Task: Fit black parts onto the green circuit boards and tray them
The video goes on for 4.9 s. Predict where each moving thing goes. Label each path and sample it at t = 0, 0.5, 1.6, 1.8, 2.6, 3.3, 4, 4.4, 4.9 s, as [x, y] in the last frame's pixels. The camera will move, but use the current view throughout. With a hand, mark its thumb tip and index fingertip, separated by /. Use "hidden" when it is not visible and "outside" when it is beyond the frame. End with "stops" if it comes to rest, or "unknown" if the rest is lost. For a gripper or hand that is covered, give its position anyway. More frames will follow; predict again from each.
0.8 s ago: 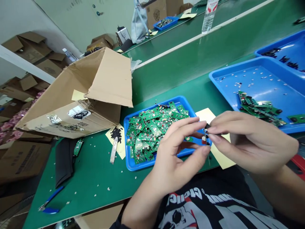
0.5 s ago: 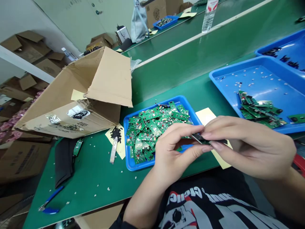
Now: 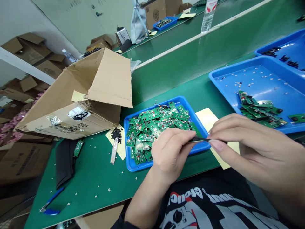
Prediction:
green circuit board: [198, 139] [200, 141] [204, 133] [201, 134] [193, 139] [191, 130] [193, 152] [194, 136] [194, 131]
left hand: [200, 139]/[197, 136] [193, 141]/[195, 138] [224, 162]/[203, 135] [216, 148]/[196, 128] [185, 129]/[190, 115] [187, 128]/[196, 112] [197, 148]/[211, 108] [192, 137]/[193, 96] [195, 134]/[198, 97]
right hand: [210, 140]/[214, 150] [215, 133]/[218, 143] [209, 129]/[199, 134] [207, 128]/[193, 129] [202, 124]/[186, 120] [204, 122]/[193, 119] [207, 130]/[199, 129] [208, 132]/[207, 135] [205, 127]/[202, 132]

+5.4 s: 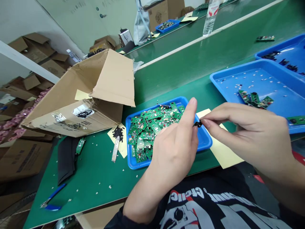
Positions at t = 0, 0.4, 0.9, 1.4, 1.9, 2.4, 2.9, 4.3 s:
green circuit board: [197, 125] [197, 130] [198, 135] [197, 126] [200, 124] [199, 140] [211, 152] [224, 171]
small black plastic part: [200, 123] [200, 123] [200, 123] [200, 121] [201, 118] [199, 123] [203, 132] [211, 146]
left hand: [195, 131]/[203, 98] [196, 130]/[209, 98] [195, 128]/[201, 120] [191, 123]/[198, 117] [196, 123]/[201, 118] [191, 131]/[195, 117] [202, 138]/[204, 131] [206, 143]/[205, 135]
right hand: [205, 120]/[203, 130] [201, 120]/[201, 131] [198, 127]/[192, 125] [201, 120]/[196, 123] [201, 119]/[197, 121] [195, 125]/[192, 117] [206, 134]/[200, 135] [206, 137]/[196, 130]

